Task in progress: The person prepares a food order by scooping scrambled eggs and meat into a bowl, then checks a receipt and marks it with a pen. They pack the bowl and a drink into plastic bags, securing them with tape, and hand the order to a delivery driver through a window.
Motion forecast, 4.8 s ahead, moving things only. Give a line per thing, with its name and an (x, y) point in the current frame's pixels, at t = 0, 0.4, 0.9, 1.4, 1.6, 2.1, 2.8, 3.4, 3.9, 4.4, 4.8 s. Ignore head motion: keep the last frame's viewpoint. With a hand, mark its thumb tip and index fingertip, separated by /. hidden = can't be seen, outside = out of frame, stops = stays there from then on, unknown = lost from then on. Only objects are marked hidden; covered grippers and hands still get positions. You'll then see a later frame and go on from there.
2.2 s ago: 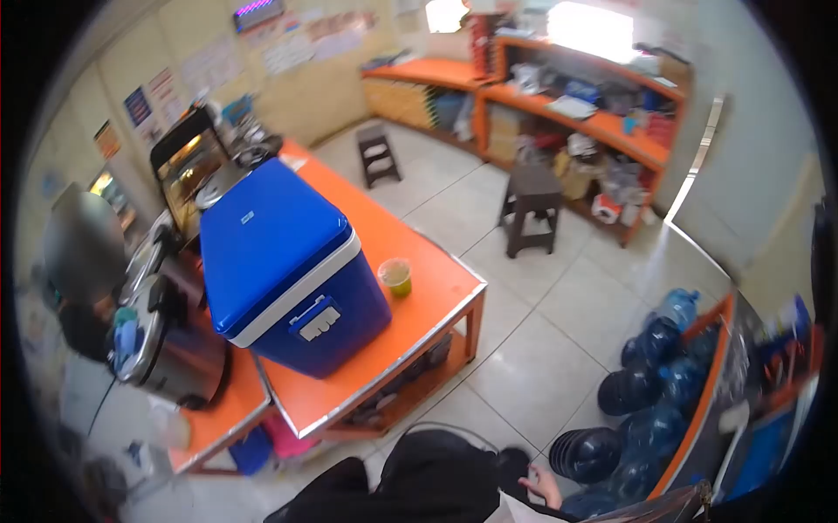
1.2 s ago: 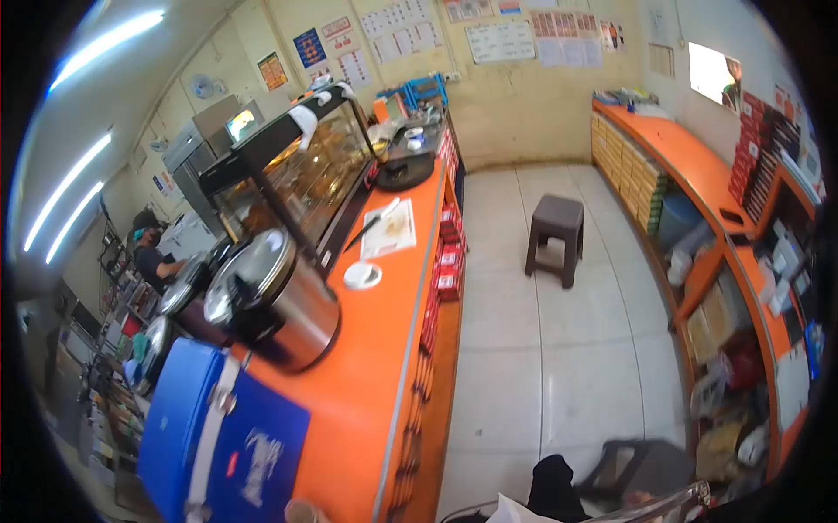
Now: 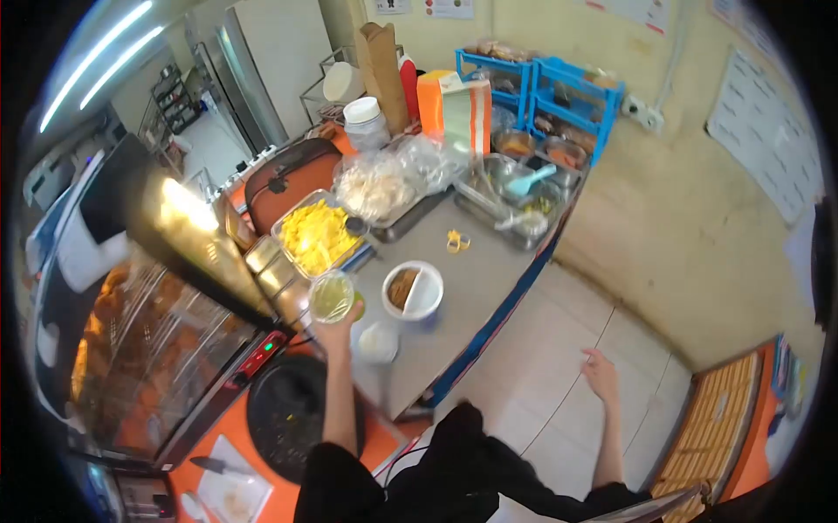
sealed plastic cup of green drink: (334, 298) (365, 273) stops
clear disposable plastic glove: hidden hidden hidden hidden hidden hidden hidden hidden hidden (190, 331) (289, 420)
left hand: (360, 303)/(325, 286) (379, 283)/(349, 264) (389, 264)/(360, 259) (298, 390)/(273, 386) (185, 451)/(165, 444) unknown
right hand: (584, 367)/(585, 354) (502, 220)/(492, 216) (425, 147)/(421, 146) (133, 194)/(115, 204) unknown

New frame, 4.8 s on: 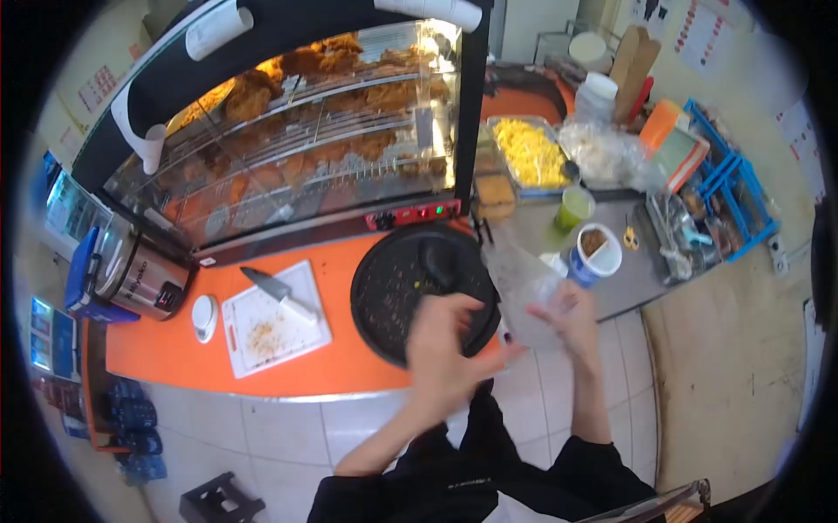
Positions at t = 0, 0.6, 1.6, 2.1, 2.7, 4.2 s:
long printed order receipt: (217, 29) (217, 29) (217, 29) (217, 29) (217, 29) (648, 374)
clear disposable plastic glove: (524, 285) (521, 424) (498, 363) (320, 295) (284, 209) (664, 337)
left hand: (510, 340)/(480, 297) (488, 404)/(490, 379) (507, 429)/(509, 432) (334, 314)/(376, 303) (315, 279)/(309, 277) (577, 444)/(579, 430)
right hand: (529, 306)/(546, 308) (563, 479)/(546, 480) (561, 366)/(515, 347) (353, 283)/(293, 286) (318, 180)/(272, 170) (653, 303)/(646, 296)

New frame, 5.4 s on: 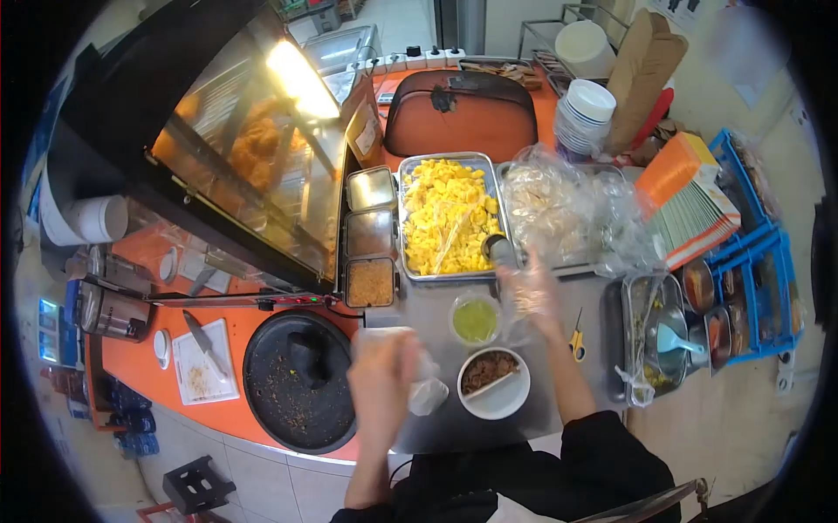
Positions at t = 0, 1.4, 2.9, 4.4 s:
long printed order receipt: (382, 343) (440, 307) (444, 441) (644, 188)
small black scoop: (498, 248) (459, 246) (522, 378) (485, 217)
clear disposable plastic glove: (528, 294) (481, 254) (523, 417) (625, 206)
left hand: (414, 348)/(411, 340) (439, 274)/(448, 285) (469, 420)/(466, 408) (623, 236)/(576, 183)
right hand: (506, 270)/(540, 237) (442, 259)/(462, 234) (501, 392)/(514, 369) (614, 208)/(609, 198)

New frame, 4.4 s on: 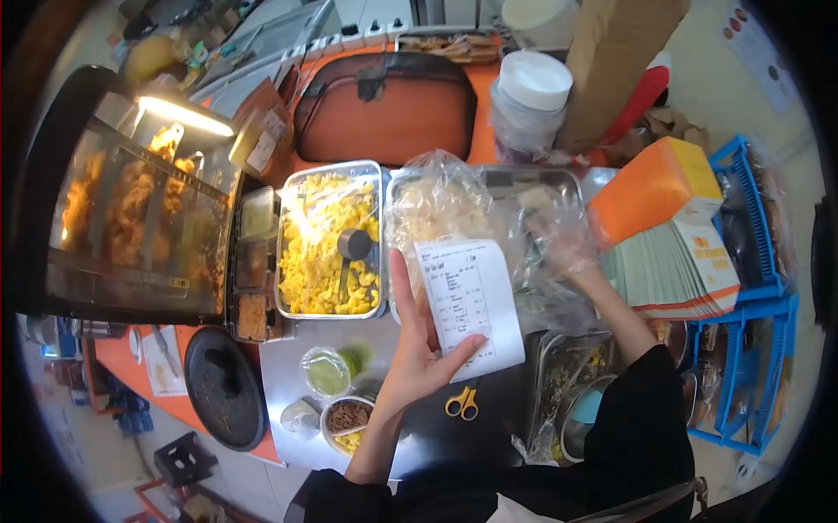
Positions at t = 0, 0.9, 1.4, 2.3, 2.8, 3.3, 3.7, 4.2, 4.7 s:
long printed order receipt: (471, 307) (332, 439) (265, 467) (287, 465) (345, 476) (399, 479) (415, 476) (424, 473) (381, 474)
small plastic packet of greens: hidden (455, 439) (356, 460) hidden hidden (363, 444) stops
clear disposable plastic glove: (563, 238) (573, 373) (438, 439) (421, 477) (473, 484) (516, 476) (529, 470) (532, 466) (556, 414)
left hand: (479, 335)/(399, 253) (371, 476)/(359, 435) (279, 485)/(253, 441) (282, 495)/(251, 440) (298, 502)/(324, 440) (347, 516)/(370, 439) (365, 519)/(380, 442) (389, 504)/(383, 442) (433, 504)/(409, 480)
right hand: (544, 239)/(540, 224) (487, 439)/(464, 426) (364, 457)/(364, 452) (320, 485)/(325, 470) (377, 498)/(393, 501) (436, 502)/(460, 509) (450, 499)/(463, 490) (456, 493)/(473, 489) (516, 452)/(528, 412)

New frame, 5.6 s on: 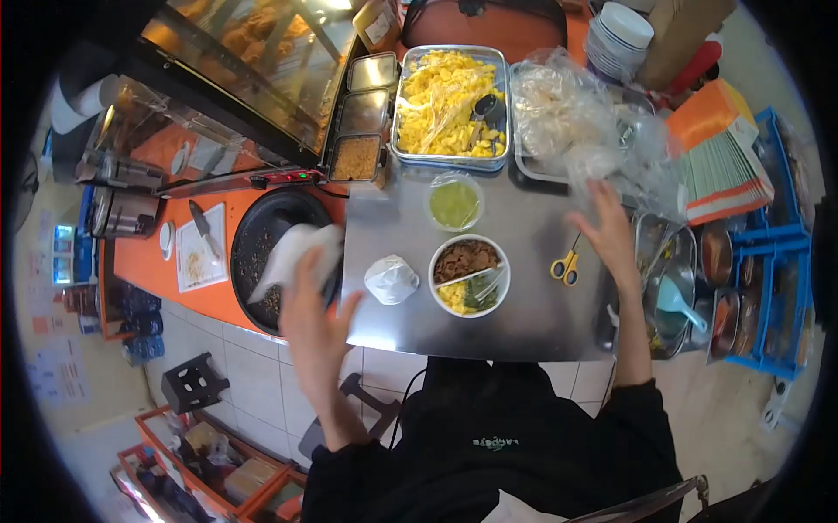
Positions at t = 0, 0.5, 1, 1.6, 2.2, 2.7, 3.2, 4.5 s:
sealed plastic cup of green drink: (454, 203) (454, 203) (458, 201) outside outside outside stops
blue and white paper food bowl: (469, 276) (469, 277) (474, 285) (512, 521) outside outside stops
long printed order receipt: (296, 258) (347, 250) (432, 166) outside outside outside outside outside
small plastic packet of greens: (483, 289) (483, 289) (481, 303) outside outside outside stops
left hand: (363, 297)/(318, 247) (402, 305)/(369, 254) (464, 231)/(462, 181) (541, 521)/(575, 515) outside outside outside outside
right hand: (587, 214)/(591, 194) (502, 276)/(509, 262) (507, 287)/(513, 291) outside outside outside outside outside

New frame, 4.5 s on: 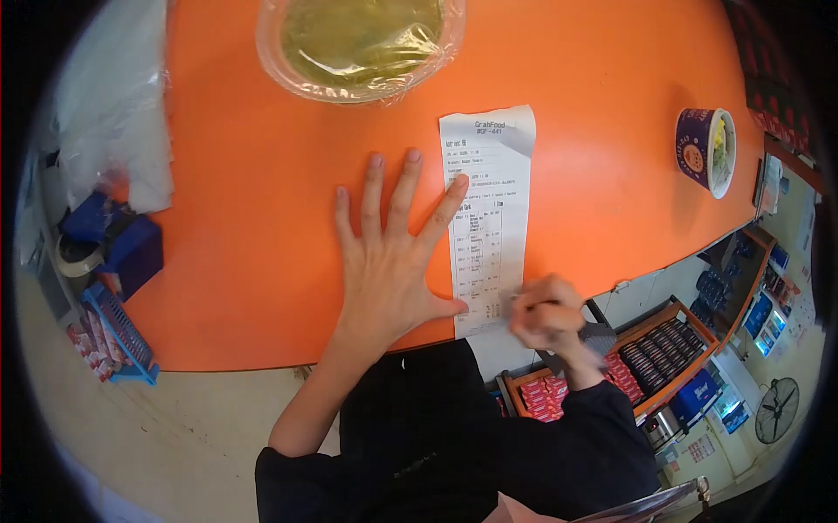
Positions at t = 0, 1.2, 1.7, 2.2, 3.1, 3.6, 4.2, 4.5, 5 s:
blue and white paper food bowl: (706, 152) (706, 152) (706, 152) (706, 152) (714, 153) (703, 175) (695, 179) (693, 190) hidden
long printed order receipt: (486, 229) hidden hidden hidden (499, 248) stops
black ballpoint pen: (537, 306) hidden hidden hidden hidden (540, 232) stops
clear round plastic lid: hidden hidden hidden hidden (726, 157) (715, 174) (702, 178) (697, 190) hidden

